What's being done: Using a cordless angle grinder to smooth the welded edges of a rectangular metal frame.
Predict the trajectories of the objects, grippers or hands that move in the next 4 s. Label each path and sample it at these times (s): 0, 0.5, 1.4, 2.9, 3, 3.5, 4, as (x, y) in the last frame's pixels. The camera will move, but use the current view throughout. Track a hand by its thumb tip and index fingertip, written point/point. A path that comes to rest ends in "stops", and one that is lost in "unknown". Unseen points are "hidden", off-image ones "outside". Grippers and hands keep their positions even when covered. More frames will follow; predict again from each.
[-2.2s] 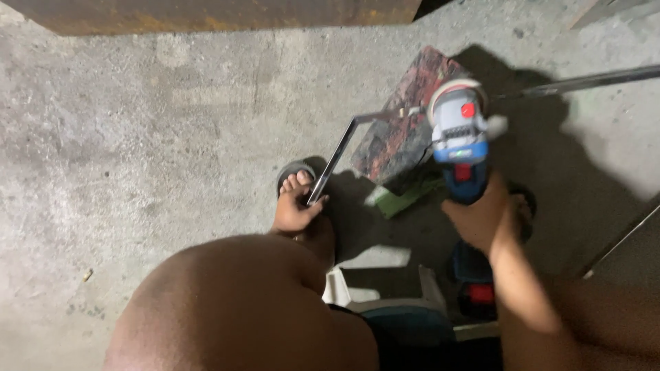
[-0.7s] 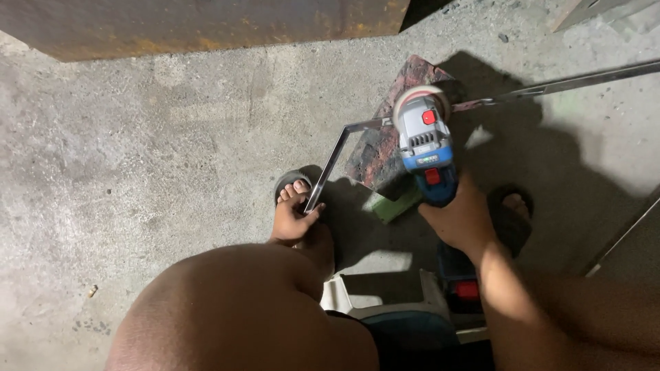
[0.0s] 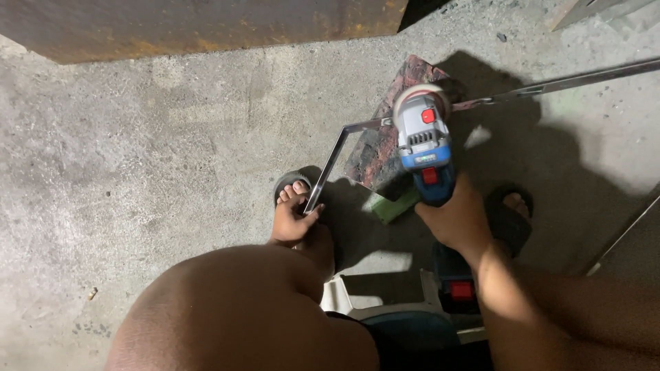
blue and grey cordless angle grinder: (431, 176) (474, 170) (425, 182) (585, 208) (622, 221) (612, 202) (488, 178)
rectangular metal frame: (386, 122) (406, 120) (379, 124) (416, 106) (424, 114) (400, 123) (400, 123)
left hand: (326, 210)/(316, 208) (326, 211)/(316, 208) (325, 211)/(316, 208) (227, 212)/(220, 201) (181, 223)/(176, 204) (539, 369)/(464, 270) (515, 264)/(491, 218)
right hand: (424, 206)/(441, 187) (457, 201)/(480, 184) (419, 211)/(439, 191) (530, 217)/(553, 217) (571, 228)/(585, 227) (569, 212)/(568, 200) (464, 202)/(482, 197)

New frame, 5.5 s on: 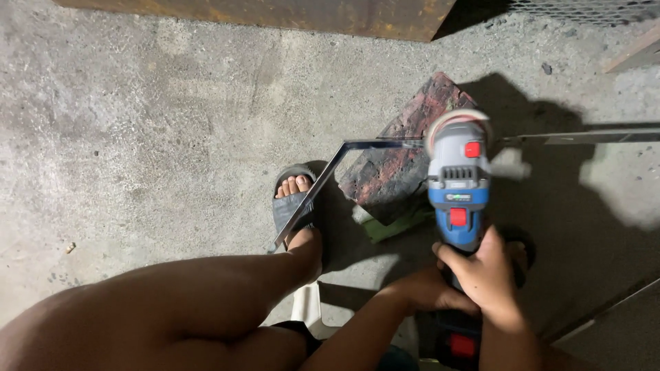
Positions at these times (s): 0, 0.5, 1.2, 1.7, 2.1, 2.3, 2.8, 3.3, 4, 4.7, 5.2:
blue and grey cordless angle grinder: (459, 221) (450, 215) (436, 214) (431, 211) (440, 214) (423, 218) (441, 216) (443, 218) (469, 222) (436, 211) (452, 209)
left hand: (473, 309)/(475, 292) (471, 311)/(468, 297) (470, 311)/(462, 282) (472, 318)/(459, 286) (475, 320)/(462, 288) (472, 320)/(460, 289) (471, 319)/(460, 290) (469, 318)/(459, 290) (479, 321)/(469, 294) (470, 314)/(462, 292) (479, 313)/(470, 291)
right hand: (438, 246)/(460, 234) (429, 239)/(448, 230) (440, 210)/(437, 220) (435, 209)/(424, 227) (431, 217)/(439, 217) (420, 222)/(441, 208) (434, 222)/(455, 214) (441, 223)/(457, 219) (467, 226)/(474, 225) (433, 214)/(447, 208) (449, 214)/(463, 209)

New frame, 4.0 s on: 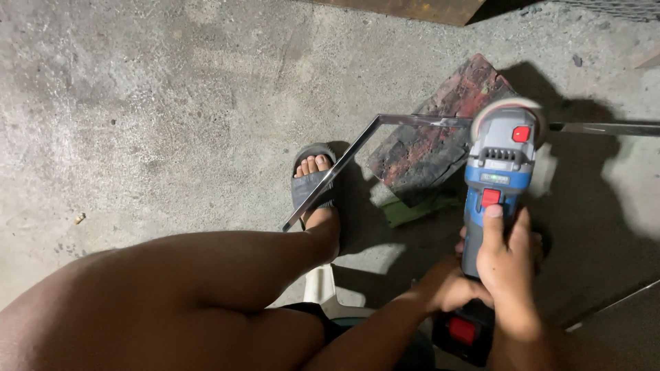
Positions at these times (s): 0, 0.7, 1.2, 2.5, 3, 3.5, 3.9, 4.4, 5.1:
blue and grey cordless angle grinder: (490, 204) (457, 193) (473, 191) (469, 196) (484, 195) (503, 188) (461, 184) (525, 191) (486, 213)
left hand: (496, 298)/(484, 275) (487, 292)/(476, 273) (496, 291)/(485, 273) (498, 293)/(489, 277) (498, 293)/(490, 278) (503, 287)/(494, 275) (496, 291)/(489, 279) (518, 302)/(475, 254) (282, 182)/(280, 164)
right hand: (489, 206)/(494, 207) (456, 194)/(467, 191) (474, 193)/(484, 192) (477, 196)/(487, 193) (484, 196)/(490, 195) (509, 180)/(496, 195) (462, 184)/(466, 188) (482, 193)/(503, 194) (451, 233)/(474, 219)

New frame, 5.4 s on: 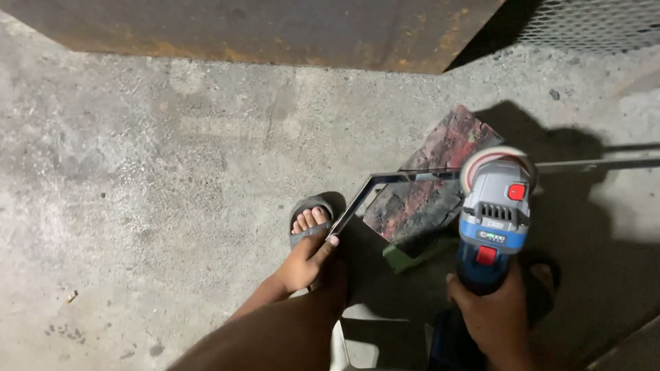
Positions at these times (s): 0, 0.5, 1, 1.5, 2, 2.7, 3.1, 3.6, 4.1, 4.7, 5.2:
blue and grey cordless angle grinder: (487, 256) (457, 253) (429, 261) (419, 265) (414, 264) (427, 263) (428, 263) (427, 264) (442, 264) (415, 275) (416, 273)
rectangular metal frame: (435, 175) (412, 177) (376, 182) (363, 186) (358, 192) (379, 183) (389, 181) (391, 182) (407, 180) (365, 184) (364, 182)
right hand: (452, 277)/(483, 259) (430, 275)/(458, 253) (409, 279)/(435, 253) (399, 283)/(428, 257) (395, 283)/(419, 254) (401, 283)/(425, 263) (402, 284)/(431, 261) (403, 281)/(429, 259) (416, 281)/(441, 265) (398, 292)/(424, 267) (398, 287)/(429, 257)

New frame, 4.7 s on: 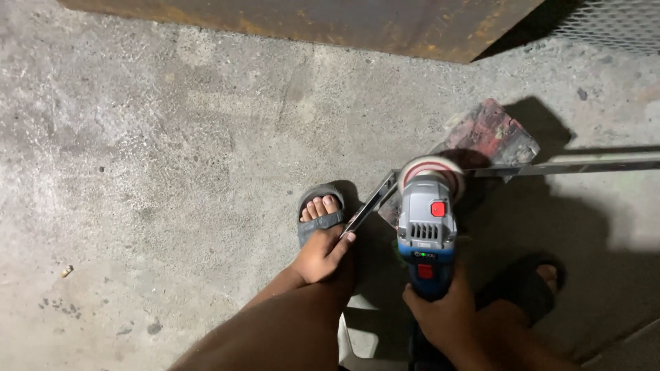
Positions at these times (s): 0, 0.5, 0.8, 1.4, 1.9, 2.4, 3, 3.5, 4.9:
blue and grey cordless angle grinder: (426, 270) (428, 269) (463, 257) (469, 253) (452, 256) (501, 252) (474, 263) (487, 259) (484, 253)
rectangular metal frame: (394, 177) (395, 175) (433, 172) (441, 172) (422, 173) (432, 175) stops
left hand: (351, 236)/(343, 248) (350, 236)/(342, 247) (350, 236)/(345, 244) (350, 235)/(339, 248) (348, 234)/(335, 250) (327, 238)/(315, 256) stops
right hand: (408, 287)/(435, 262) (410, 281)/(441, 253) (431, 272)/(463, 250) (437, 273)/(465, 257) (430, 275)/(459, 253) (462, 271)/(492, 251) (438, 284)/(466, 264) (448, 282)/(483, 261) (453, 280)/(480, 265)

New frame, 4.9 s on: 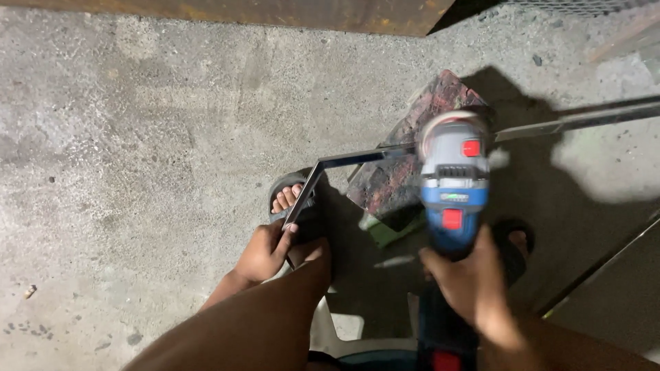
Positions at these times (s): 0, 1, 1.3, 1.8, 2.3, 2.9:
blue and grey cordless angle grinder: (453, 224) (493, 217) (465, 224) (492, 218) (503, 217) (506, 219)
right hand: (425, 253)/(450, 236) (461, 243)/(486, 227) (438, 252)/(462, 233) (462, 245)/(488, 227) (474, 240)/(499, 221) (475, 243)/(499, 227)

